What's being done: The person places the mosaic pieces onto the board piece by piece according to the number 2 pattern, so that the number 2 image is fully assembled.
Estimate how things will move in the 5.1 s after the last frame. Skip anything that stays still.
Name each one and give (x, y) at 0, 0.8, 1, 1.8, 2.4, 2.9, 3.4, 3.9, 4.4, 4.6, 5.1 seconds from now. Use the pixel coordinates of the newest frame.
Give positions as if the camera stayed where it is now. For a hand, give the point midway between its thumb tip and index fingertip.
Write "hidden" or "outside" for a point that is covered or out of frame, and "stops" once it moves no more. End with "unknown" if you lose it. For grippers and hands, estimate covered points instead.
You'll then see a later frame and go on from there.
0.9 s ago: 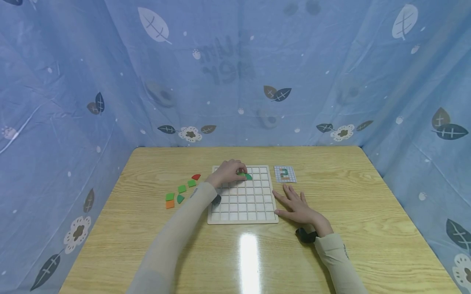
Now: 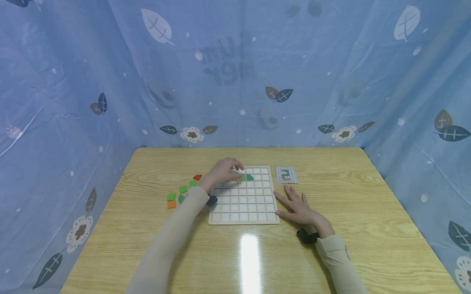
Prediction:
light green square tile: (193, 184) (193, 184) (193, 184) (193, 184) (193, 184) (193, 184) (193, 184) (193, 184) (196, 182) (198, 182) (205, 180)
left hand: (244, 174) (231, 175) (229, 175) (212, 176) (201, 180) (195, 184) (193, 186) (193, 185) (196, 183) (199, 183) (205, 182)

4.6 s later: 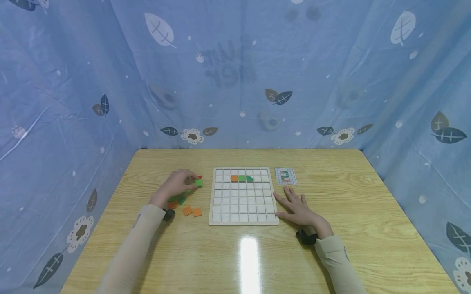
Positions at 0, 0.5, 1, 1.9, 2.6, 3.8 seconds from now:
light green square tile: (199, 183) (205, 181) (214, 181) (228, 181) (239, 184) (248, 185)
left hand: (199, 184) (206, 183) (215, 182) (229, 182) (239, 185) (250, 187)

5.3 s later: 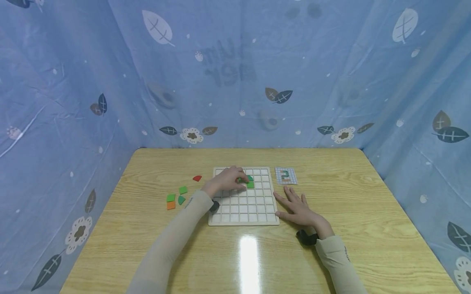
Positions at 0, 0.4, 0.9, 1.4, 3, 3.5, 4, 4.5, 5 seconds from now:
left hand: (249, 187) (249, 187) (247, 185) (238, 187) (205, 190) (193, 193) (186, 199) (183, 201) (183, 201)

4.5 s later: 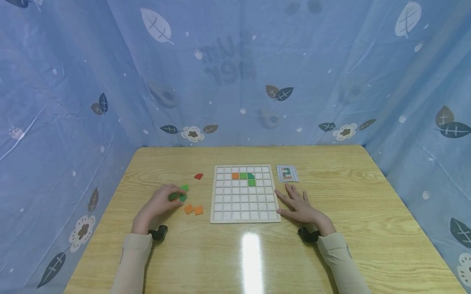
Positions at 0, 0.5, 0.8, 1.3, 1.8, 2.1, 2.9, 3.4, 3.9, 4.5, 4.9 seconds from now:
dark green quarter-circle tile: (183, 198) (184, 198) (186, 198) (188, 197) (188, 197) (188, 197) (198, 192) (206, 190) (220, 188) (232, 187) (240, 187)
left hand: (184, 200) (184, 199) (186, 199) (187, 199) (187, 198) (187, 198) (198, 194) (206, 192) (220, 192) (232, 190) (240, 190)

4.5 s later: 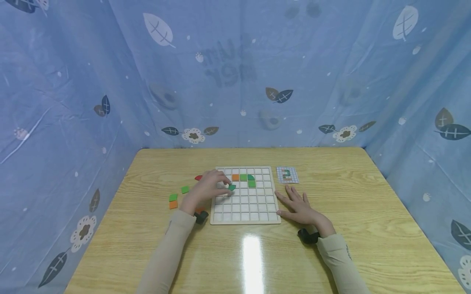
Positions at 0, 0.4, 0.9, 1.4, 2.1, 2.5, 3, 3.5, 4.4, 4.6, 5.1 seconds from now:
dark green quarter-circle tile: (232, 188) (240, 188) (248, 190) (251, 190) stops
left hand: (232, 191) (240, 191) (248, 191) (252, 193) (250, 193) (251, 192) (251, 192) (253, 193) (244, 190) (240, 189) (230, 188)

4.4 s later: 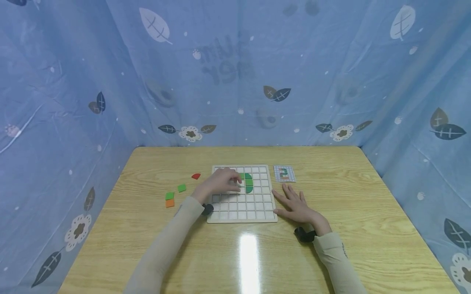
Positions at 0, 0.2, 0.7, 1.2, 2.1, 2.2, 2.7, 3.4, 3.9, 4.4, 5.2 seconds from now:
light green square tile: (182, 188) (182, 188) (182, 188) (182, 188) (182, 188) (182, 188) (182, 188) (182, 188) (182, 189) (184, 188) (194, 184)
left hand: (242, 188) (237, 187) (227, 187) (215, 185) (195, 186) (194, 186) (188, 188) (180, 190) (180, 190) (182, 189) (193, 185)

